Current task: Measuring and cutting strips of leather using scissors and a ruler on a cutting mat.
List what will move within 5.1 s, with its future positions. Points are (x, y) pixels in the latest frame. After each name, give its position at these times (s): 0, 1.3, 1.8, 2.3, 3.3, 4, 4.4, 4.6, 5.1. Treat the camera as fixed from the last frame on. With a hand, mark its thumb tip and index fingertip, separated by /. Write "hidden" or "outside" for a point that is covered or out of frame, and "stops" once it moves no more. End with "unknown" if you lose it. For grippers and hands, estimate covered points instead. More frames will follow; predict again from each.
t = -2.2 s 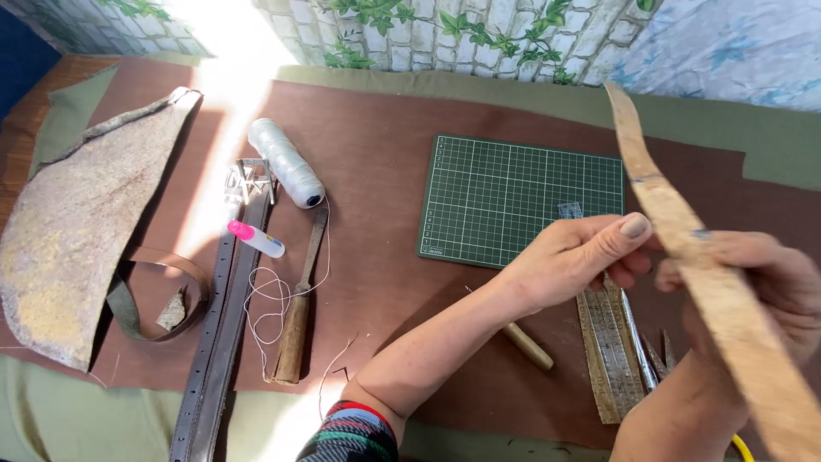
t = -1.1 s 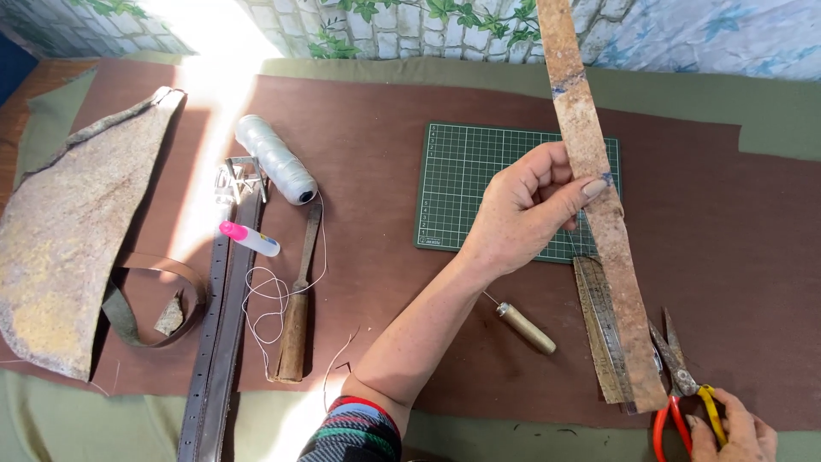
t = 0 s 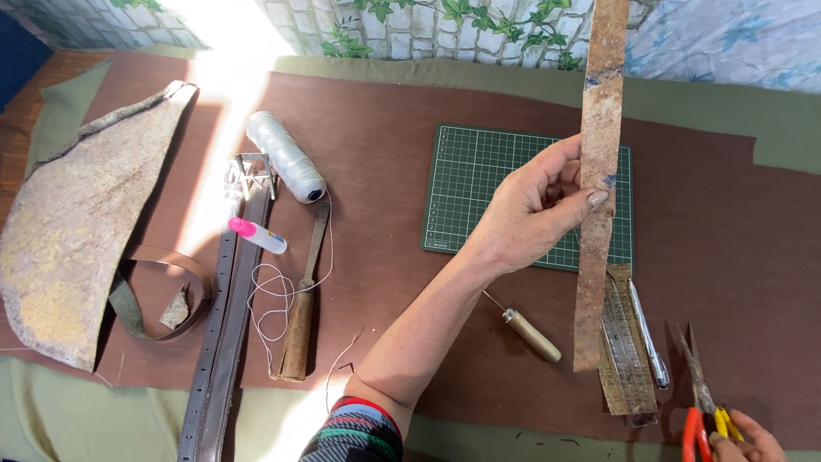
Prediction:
mottled tan leather strip: (600, 135) (527, 112) (543, 107) (562, 116) (571, 116) (590, 132) (564, 110) (568, 118) (573, 123)
scissors with red and yellow handles: (703, 400) (563, 232) (567, 245) (614, 239) (601, 244) (615, 231) (597, 240) (617, 240) (605, 250)
left hand: (597, 190)/(615, 141) (536, 159)/(539, 113) (547, 164)/(548, 114) (561, 171)/(566, 127) (570, 169)/(573, 126) (589, 181)/(588, 144) (566, 166)/(562, 125) (569, 169)/(570, 133) (574, 170)/(573, 139)
right hand: (711, 435)/(730, 414) (593, 287)/(612, 219) (560, 298)/(597, 223) (552, 299)/(608, 230) (556, 283)/(602, 225) (588, 286)/(607, 221) (560, 299)/(597, 230) (559, 298)/(596, 230) (557, 292)/(587, 231)

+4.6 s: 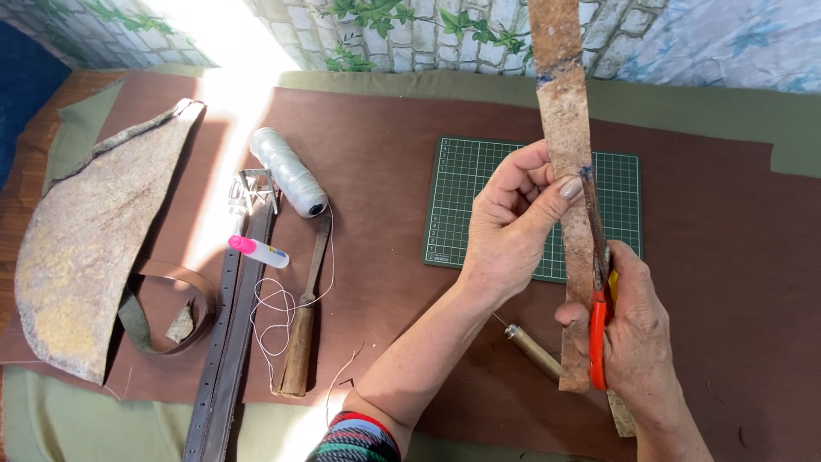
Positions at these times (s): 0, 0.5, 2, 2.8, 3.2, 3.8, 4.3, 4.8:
mottled tan leather strip: (567, 135) (571, 140) (569, 140) (569, 140) (576, 144) (577, 142) (587, 146) (600, 155)
scissors with red and yellow handles: (600, 276) (594, 282) (570, 276) (577, 277) (578, 279) (583, 275) (588, 274) (669, 239)
left hand: (568, 186)/(569, 149) (573, 187)/(572, 156) (559, 181)/(558, 164) (560, 183)/(557, 169) (564, 185)/(561, 169) (565, 184)/(563, 169) (572, 186)/(572, 171) (597, 202)/(594, 188)
right hand: (562, 317)/(602, 246) (561, 309)/(593, 245) (558, 299)/(559, 258) (561, 299)/(559, 256) (565, 301)/(561, 273) (566, 297)/(559, 270) (572, 297)/(567, 273) (650, 262)/(652, 229)

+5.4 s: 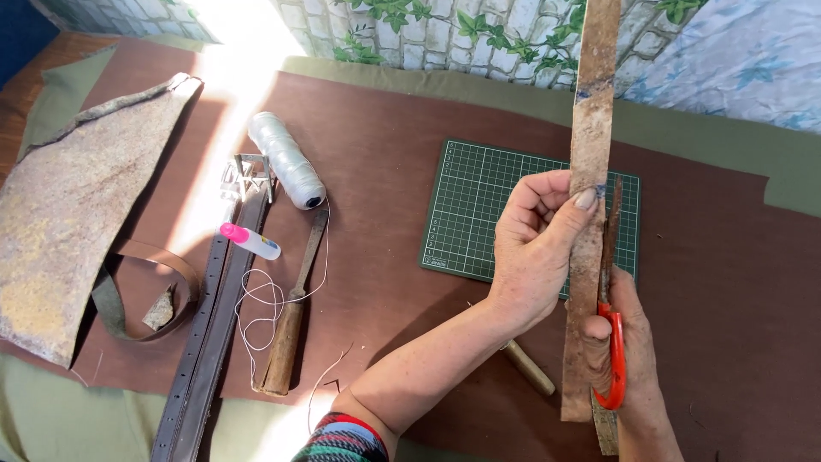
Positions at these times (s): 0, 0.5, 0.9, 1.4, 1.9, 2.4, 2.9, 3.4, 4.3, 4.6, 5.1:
mottled tan leather strip: (590, 148) (606, 154) (606, 157) (595, 159) (597, 152) (596, 156) (566, 161) (564, 290) (567, 370) (594, 399) (632, 410)
scissors with red and yellow handles: (605, 295) (600, 293) (596, 291) (611, 284) (663, 261) (707, 274) (696, 280) stops
left hand: (587, 197)/(580, 184) (589, 200)/(586, 187) (586, 198)/(583, 187) (592, 204)/(585, 193) (590, 196)/(587, 183) (595, 198)/(592, 184) (576, 189)/(570, 181) (542, 168)/(558, 167) (235, 356)/(241, 345) (173, 380)/(178, 373) (168, 356)/(145, 341)
right hand: (592, 321)/(584, 248) (584, 313)/(579, 253) (577, 310)/(566, 277) (596, 308)/(581, 260) (634, 271)/(656, 247) (696, 289)/(719, 289) (566, 269)/(569, 259) (588, 440)/(568, 410) outside outside outside

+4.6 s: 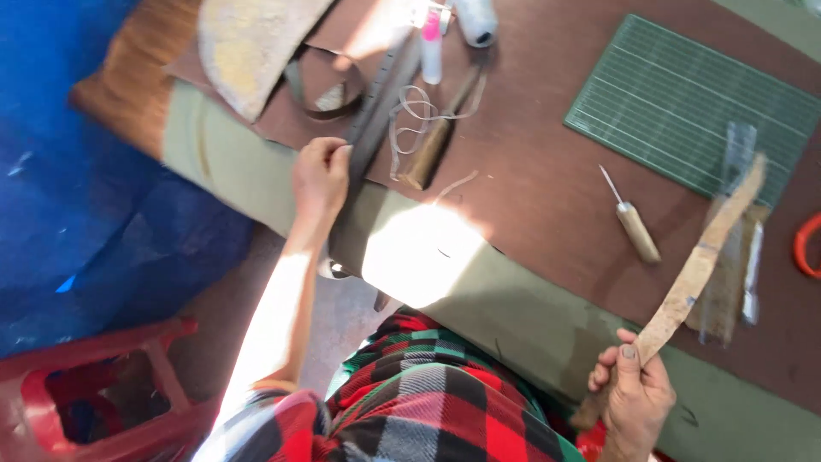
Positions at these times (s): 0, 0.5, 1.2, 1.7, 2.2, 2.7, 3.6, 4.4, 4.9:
mottled tan leather strip: (681, 298) (713, 321) (700, 315) (701, 309) (717, 302) (732, 238) stops
dark brown leather strip: (351, 68) (351, 68) (322, 75) (309, 1) (630, 48) (746, 17) (715, 156) (645, 310) (648, 298)
wooden-handled awl: (634, 226) (634, 226) (634, 226) (634, 226) (634, 226) (637, 228) (795, 239) stops
left hand: (344, 149)/(346, 148) (337, 136)/(328, 114) (313, 102)/(322, 92) (296, 12)/(300, 14) outside outside (716, 142)/(721, 150) (630, 242)/(622, 262) (649, 192)/(656, 199)
right hand: (626, 346)/(621, 335) (654, 354)/(652, 349) (647, 358)/(643, 348) (643, 358)/(642, 348) (672, 353)/(670, 337) (671, 261)/(693, 246) (759, 241)/(761, 233) (632, 382)/(621, 373) (630, 447)/(626, 421)

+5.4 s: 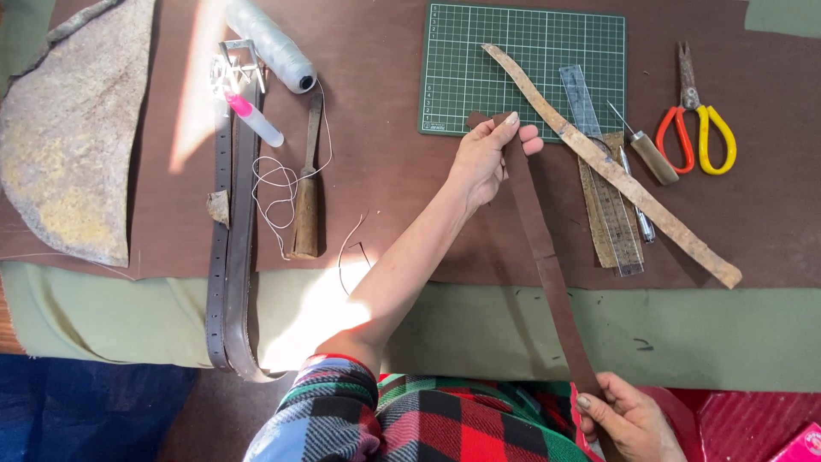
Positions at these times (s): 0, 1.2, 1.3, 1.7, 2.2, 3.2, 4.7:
mottled tan leather strip: (608, 169) (608, 171) (609, 173) (591, 214) (570, 203) stops
dark brown leather strip: (548, 263) (528, 262) (530, 266) (527, 261) (548, 252) (535, 248) (534, 249)
left hand: (516, 116)/(514, 123) (480, 90)/(488, 91) (482, 90)/(488, 89) (497, 71)/(503, 73) (541, 42)/(545, 38) (585, 77)/(587, 68) (576, 76)/(582, 64)
right hand: (583, 396)/(583, 402) (503, 89)/(514, 70) (514, 79)/(518, 71) (561, 81)/(562, 68) (565, 79)/(570, 66) (610, 82)/(623, 69) (589, 118)/(603, 74)

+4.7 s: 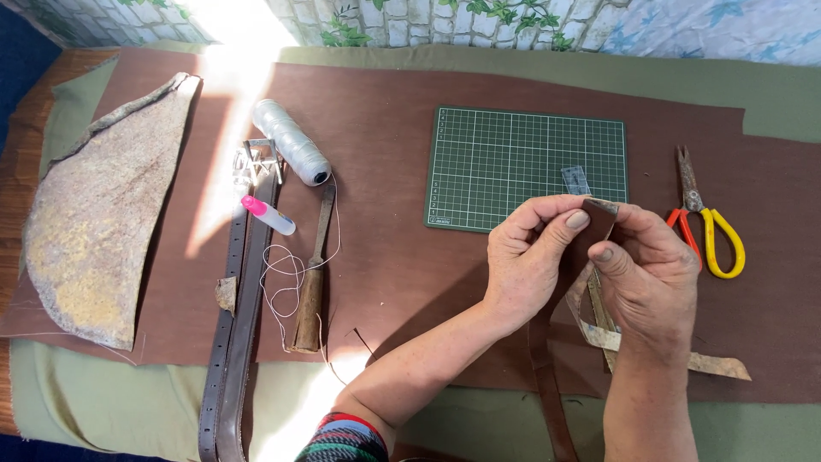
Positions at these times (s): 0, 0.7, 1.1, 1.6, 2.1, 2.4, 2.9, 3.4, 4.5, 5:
mottled tan leather strip: (580, 321) (604, 333) (581, 323) (583, 330) (546, 367) (575, 449) outside outside outside outside
scissors with red and yellow handles: (694, 207) (694, 207) (694, 207) (692, 208) (749, 238) (797, 420) outside outside outside outside
left hand: (578, 216)/(585, 205) (559, 221)/(589, 204) (575, 209)/(579, 201) (573, 204)/(578, 210) (601, 263)/(620, 256) (695, 391)/(709, 379) outside outside outside outside
right hand: (594, 250)/(606, 207) (629, 223)/(643, 203) (597, 224)/(600, 208) (682, 241)/(711, 221) (729, 271)/(764, 230) outside/(772, 386) outside outside outside outside

